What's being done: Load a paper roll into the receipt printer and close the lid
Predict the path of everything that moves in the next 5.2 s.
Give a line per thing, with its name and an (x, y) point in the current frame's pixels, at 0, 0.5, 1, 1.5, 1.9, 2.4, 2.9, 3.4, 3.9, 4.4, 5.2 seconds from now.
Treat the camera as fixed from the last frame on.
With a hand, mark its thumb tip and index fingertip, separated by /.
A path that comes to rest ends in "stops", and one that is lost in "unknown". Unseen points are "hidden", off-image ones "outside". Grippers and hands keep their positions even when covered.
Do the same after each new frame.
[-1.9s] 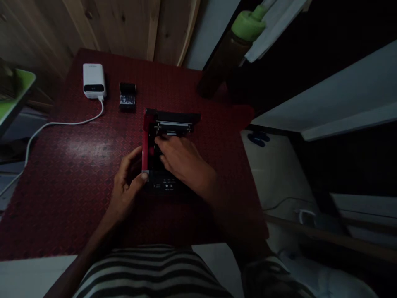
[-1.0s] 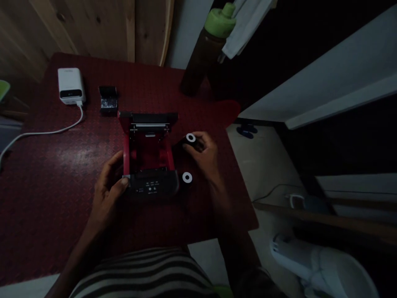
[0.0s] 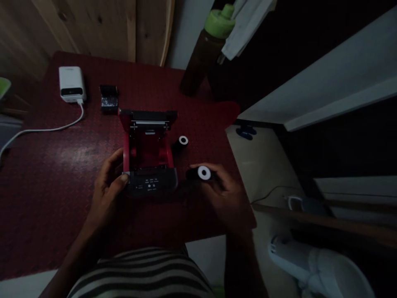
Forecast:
black paper roll with white ends: (202, 175) (146, 158) (146, 155) (145, 153) (145, 153) (148, 159) hidden hidden hidden (148, 156) (143, 154)
left hand: (128, 170)/(124, 150) (128, 171)/(125, 151) (128, 171)/(126, 151) (127, 171)/(125, 151) (122, 159)/(120, 144) (125, 116)/(130, 126) (133, 159)/(126, 144) (129, 165)/(126, 147) (129, 172)/(125, 150) stops
right hand: (195, 178)/(191, 166) (150, 158)/(144, 161) (149, 153)/(141, 155) (147, 165)/(140, 175) (149, 162)/(146, 170) (155, 174)/(147, 181) (154, 177)/(154, 180) (164, 186)/(169, 168) (158, 192)/(173, 166) (160, 193)/(173, 167) (149, 154)/(138, 154)

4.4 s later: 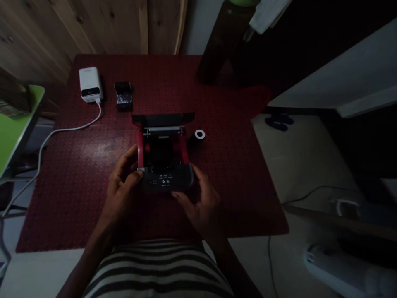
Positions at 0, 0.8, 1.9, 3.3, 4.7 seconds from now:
black paper roll with white ends: (198, 137) (198, 137) (198, 137) (161, 151) (163, 159)
black paper roll with white ends: (163, 152) (157, 150) (198, 175) stops
left hand: (144, 167)/(139, 144) (141, 168)/(139, 147) (141, 168)/(139, 145) (142, 169)/(140, 149) (141, 132)/(140, 129)
right hand: (175, 190)/(188, 164) (163, 150)/(152, 150) (220, 174)/(210, 163) (165, 149)/(157, 152) (172, 174)/(160, 176)

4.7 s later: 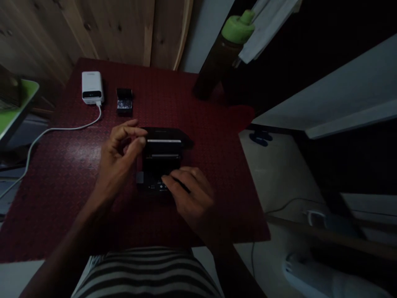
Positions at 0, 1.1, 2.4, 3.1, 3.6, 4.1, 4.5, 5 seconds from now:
black paper roll with white ends: (163, 164) hidden (156, 157) (155, 152) (209, 148) (201, 154) stops
black paper roll with white ends: (192, 181) (192, 181) (192, 181) (192, 181) (192, 181) (192, 181) (193, 182) (215, 176)
left hand: (144, 137)/(143, 134) (145, 171)/(142, 152) (141, 172)/(139, 152) stops
right hand: (170, 178)/(158, 180) (188, 182)/(183, 171) (161, 154)/(151, 152) (160, 155)/(152, 152) (202, 153)/(207, 145) (195, 158)/(199, 147) (200, 183)/(198, 174) (205, 180)/(196, 166)

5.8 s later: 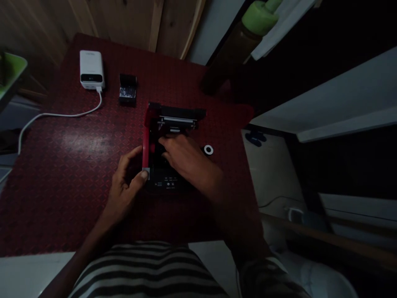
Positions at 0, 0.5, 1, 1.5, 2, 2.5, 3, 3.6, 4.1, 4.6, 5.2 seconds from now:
black and red receipt printer with hinged lid: (169, 149) (169, 150) (172, 157) (170, 157) (170, 157) (169, 158) (169, 158) (169, 156) (170, 150) stops
black paper roll with white ends: (162, 150) (166, 153) (172, 158) hidden hidden hidden hidden (167, 155) (163, 150) (166, 151) (194, 176)
left hand: (147, 169)/(144, 148) (145, 164)/(143, 147) (145, 110)/(152, 116) (154, 157)/(146, 136) (148, 162)/(144, 142) (148, 166)/(146, 144) (148, 166)/(146, 145) (147, 167)/(147, 144) (147, 168)/(145, 145) stops
right hand: (167, 149)/(157, 151) (166, 160)/(162, 172) (180, 174)/(166, 177) (178, 176)/(169, 175) (186, 182)/(184, 166) (182, 192)/(194, 170) (180, 191)/(195, 170) (181, 190)/(194, 169) (168, 149)/(159, 151) (170, 154)/(162, 152) (194, 182)/(190, 170)

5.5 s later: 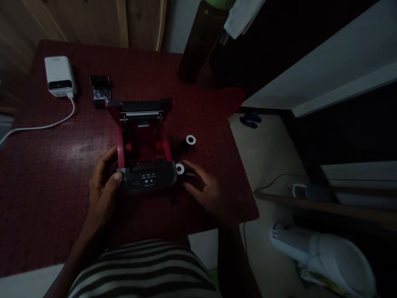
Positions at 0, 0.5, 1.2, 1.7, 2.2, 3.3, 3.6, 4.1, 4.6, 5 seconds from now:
black paper roll with white ends: (189, 143) (189, 144) (141, 150) (142, 149) (137, 150) hidden hidden hidden (142, 150) (142, 150)
left hand: (120, 169)/(119, 148) (121, 168)/(120, 149) (122, 169)/(121, 149) (122, 169)/(121, 150) (122, 161)/(120, 146) (128, 154)/(122, 137) (126, 157)/(121, 140) (126, 166)/(121, 146) (126, 166)/(122, 146) (122, 168)/(119, 146)
right hand: (184, 182)/(180, 163) (184, 148)/(187, 138) (151, 152)/(139, 152) (149, 148)/(140, 152) (150, 161)/(139, 165) (151, 172)/(138, 170) (153, 175)/(139, 164) (166, 183)/(176, 157) (164, 182)/(176, 158) (156, 153)/(142, 154)

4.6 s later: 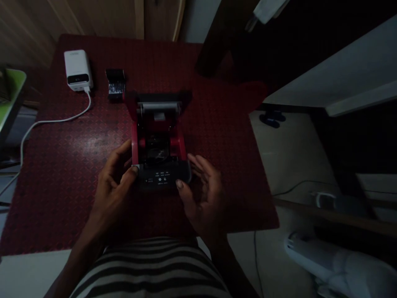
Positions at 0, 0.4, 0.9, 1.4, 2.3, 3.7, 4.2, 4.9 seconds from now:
black paper roll with white ends: (158, 147) (158, 147) (153, 145) (190, 135) (193, 131) stops
black paper roll with white ends: hidden hidden hidden (193, 169) (193, 169) (155, 146) (151, 146) (156, 147)
left hand: (139, 162)/(136, 141) (135, 165)/(133, 141) (133, 165)/(133, 142) (133, 166)/(132, 142) (135, 166)/(133, 140) (135, 167)/(134, 143) (134, 167)/(133, 144) (123, 146)/(124, 131)
right hand: (177, 181)/(192, 156) (170, 151)/(156, 151) (156, 141)/(144, 142) (186, 141)/(182, 131) (201, 160)/(197, 152) (160, 143)/(154, 150) (160, 156)/(150, 167) (161, 145)/(151, 146)

